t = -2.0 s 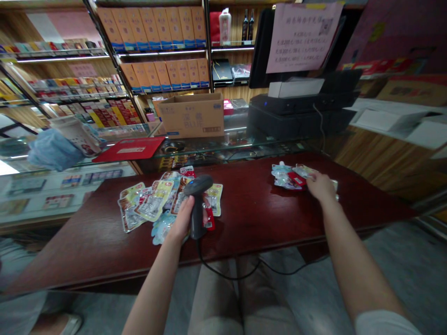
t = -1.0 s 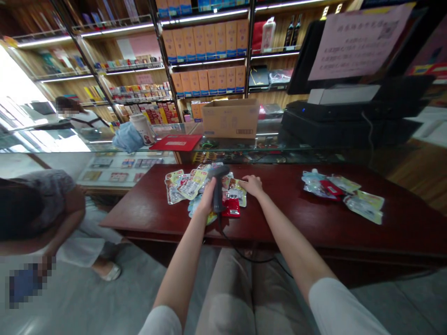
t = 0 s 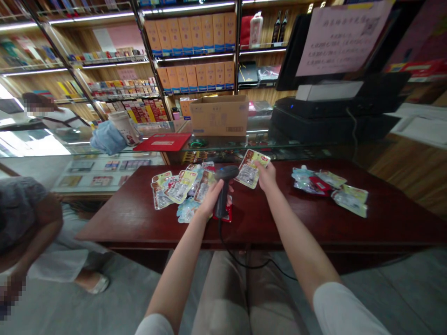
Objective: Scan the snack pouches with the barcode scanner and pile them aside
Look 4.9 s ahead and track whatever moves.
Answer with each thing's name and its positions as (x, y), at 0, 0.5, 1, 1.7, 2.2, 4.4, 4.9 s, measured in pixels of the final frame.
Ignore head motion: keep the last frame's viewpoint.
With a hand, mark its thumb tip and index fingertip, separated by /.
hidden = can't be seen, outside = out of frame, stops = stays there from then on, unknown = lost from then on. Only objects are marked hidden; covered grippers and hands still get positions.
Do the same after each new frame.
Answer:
black barcode scanner: (223, 187) (234, 192) (237, 196) (238, 196) (234, 192) hidden (193, 185)
yellow snack pouch: (252, 168) (274, 170) (273, 171) (273, 171) (309, 174) (326, 191) (326, 191)
yellow snack pouch: (205, 186) (205, 186) (205, 186) (205, 186) (205, 186) (208, 190) (224, 188)
left hand: (224, 178)/(233, 186) (235, 185)/(245, 191) (238, 188)/(248, 197) (238, 188)/(248, 197) (232, 185)/(244, 192) unknown
right hand: (254, 162)/(258, 160) (278, 162)/(282, 162) (276, 163)/(280, 163) (276, 163)/(279, 163) (313, 163)/(326, 158) (206, 184)/(207, 174) (222, 182)/(222, 173)

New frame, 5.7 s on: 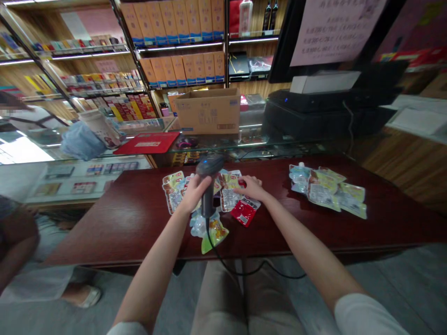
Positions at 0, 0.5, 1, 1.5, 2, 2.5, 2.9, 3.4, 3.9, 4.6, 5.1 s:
black barcode scanner: (207, 181) (217, 182) (232, 194) (233, 196) (222, 188) (208, 180) (209, 179) (213, 182) (224, 190) (234, 197) (239, 199)
yellow snack pouch: (231, 190) (257, 172) (272, 164) (271, 164) (304, 169) (316, 180) (323, 184) stops
red snack pouch: (245, 210) (245, 210) (245, 210) (245, 210) (245, 210) (245, 210) (245, 210) (253, 208) (272, 186) (265, 175) (265, 175)
left hand: (210, 176)/(212, 178) (217, 174)/(228, 182) (236, 189)/(238, 197) (237, 191)/(237, 202) (222, 182)/(234, 187) (206, 174)/(216, 182) (208, 173)/(217, 180) (212, 174)/(223, 182) (228, 183)/(233, 193) (239, 192)/(241, 202) (247, 194)/(244, 203)
right hand: (234, 190)/(237, 183) (256, 172)/(261, 165) (272, 162)/(275, 160) (271, 162)/(274, 159) (306, 164)/(315, 162) (324, 175)/(334, 173) (264, 198)/(268, 191) (265, 207)/(268, 205) (278, 173)/(278, 174) (265, 172)/(267, 167) (264, 172)/(266, 166)

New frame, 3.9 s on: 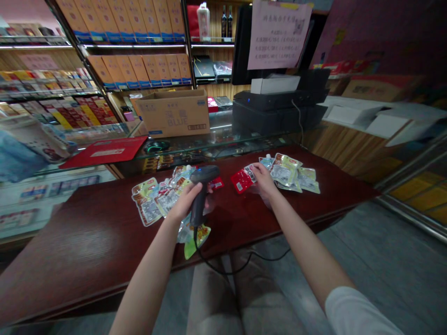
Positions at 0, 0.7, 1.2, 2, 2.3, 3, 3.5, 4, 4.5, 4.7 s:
black barcode scanner: (200, 190) (211, 195) (216, 196) (205, 189) (201, 187) (196, 184) (183, 182) (191, 184) (207, 192) (208, 192)
red snack pouch: (244, 179) (238, 169) (238, 169) (274, 161) (281, 165) stops
red snack pouch: (217, 183) (217, 183) (217, 183) (217, 183) (217, 183) (217, 183) (210, 176) (226, 162) (231, 158) (231, 159)
left hand: (202, 182)/(210, 191) (214, 189)/(219, 198) (222, 190)/(222, 200) (206, 181)/(216, 189) (200, 180)/(211, 187) (195, 177)/(206, 183) (184, 171)/(189, 179) (191, 175)/(200, 183) (212, 183)/(215, 192) (213, 184)/(215, 193)
right hand: (249, 166)/(250, 167) (239, 167)/(240, 162) (237, 167)/(239, 161) (273, 157)/(280, 151) (280, 163)/(286, 154) (233, 172)/(231, 170) (210, 182)/(217, 175) (228, 166)/(233, 160) (231, 162)/(233, 154) (231, 162)/(233, 154)

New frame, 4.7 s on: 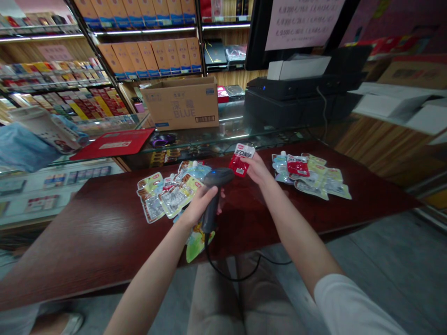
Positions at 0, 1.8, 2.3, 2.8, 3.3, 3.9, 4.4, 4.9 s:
black barcode scanner: (213, 194) (196, 184) (184, 180) (180, 181) (183, 181) (190, 182) (205, 189) (204, 188)
red snack pouch: (242, 160) hidden (300, 171) stops
blue spouted pouch: (202, 172) hidden (202, 176) (202, 176) (206, 174) (229, 159) stops
left hand: (219, 186)/(221, 194) (195, 174)/(205, 183) (179, 169)/(194, 175) (174, 168)/(192, 172) (180, 169)/(195, 175) (189, 171)/(202, 176) (208, 181)/(215, 188) (206, 179)/(212, 188)
right hand: (240, 160)/(243, 150) (287, 157)/(289, 150) (207, 176)/(210, 172) (205, 182)/(211, 169) (212, 175)/(219, 169) (236, 152)/(242, 152) stops

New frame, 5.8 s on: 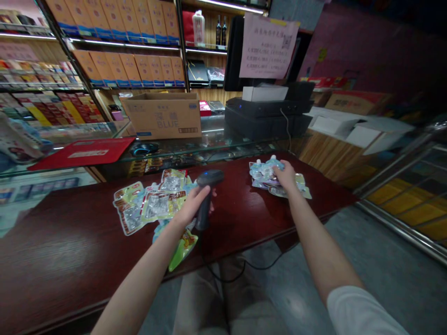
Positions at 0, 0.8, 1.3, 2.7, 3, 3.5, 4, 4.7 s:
black barcode scanner: (205, 194) (164, 191) (160, 195) (200, 200) (201, 201) (199, 203) (189, 203) (179, 200)
blue spouted pouch: (272, 173) (266, 195) stops
blue spouted pouch: (186, 198) (186, 198) (186, 201) (233, 175) (233, 175) (260, 168) (265, 175) (267, 176)
left hand: (212, 185)/(214, 193) (164, 178)/(174, 185) (156, 183)/(170, 190) (203, 192)/(209, 198) (202, 194)/(210, 198) (202, 196)/(210, 200) (189, 197)/(200, 201) (175, 195)/(187, 199)
right hand: (273, 166)/(276, 161) (197, 189)/(201, 182) (197, 192)/(204, 179) (235, 168)/(239, 165) (236, 168)/(240, 165) (266, 162)/(274, 155) (274, 165)/(275, 165) (260, 187)/(264, 174)

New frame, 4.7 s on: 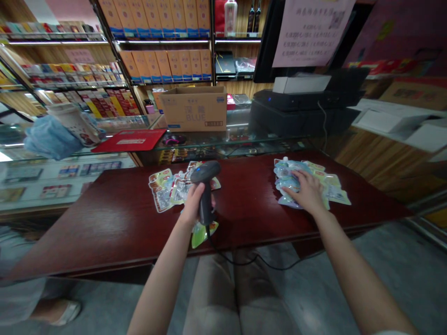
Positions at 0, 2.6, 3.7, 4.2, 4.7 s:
black barcode scanner: (205, 187) (188, 193) (222, 198) (224, 201) (220, 198)
yellow snack pouch: (183, 190) (232, 180) (257, 168) (257, 168) (261, 163)
left hand: (203, 181)/(211, 187) (184, 188)/(188, 195) (225, 193)/(228, 199) (227, 195)/(230, 202) (223, 193)/(225, 198)
right hand: (284, 185)/(291, 172) (243, 176)/(246, 177) (269, 156)/(266, 160) (269, 155)/(264, 159) (275, 156)/(273, 158)

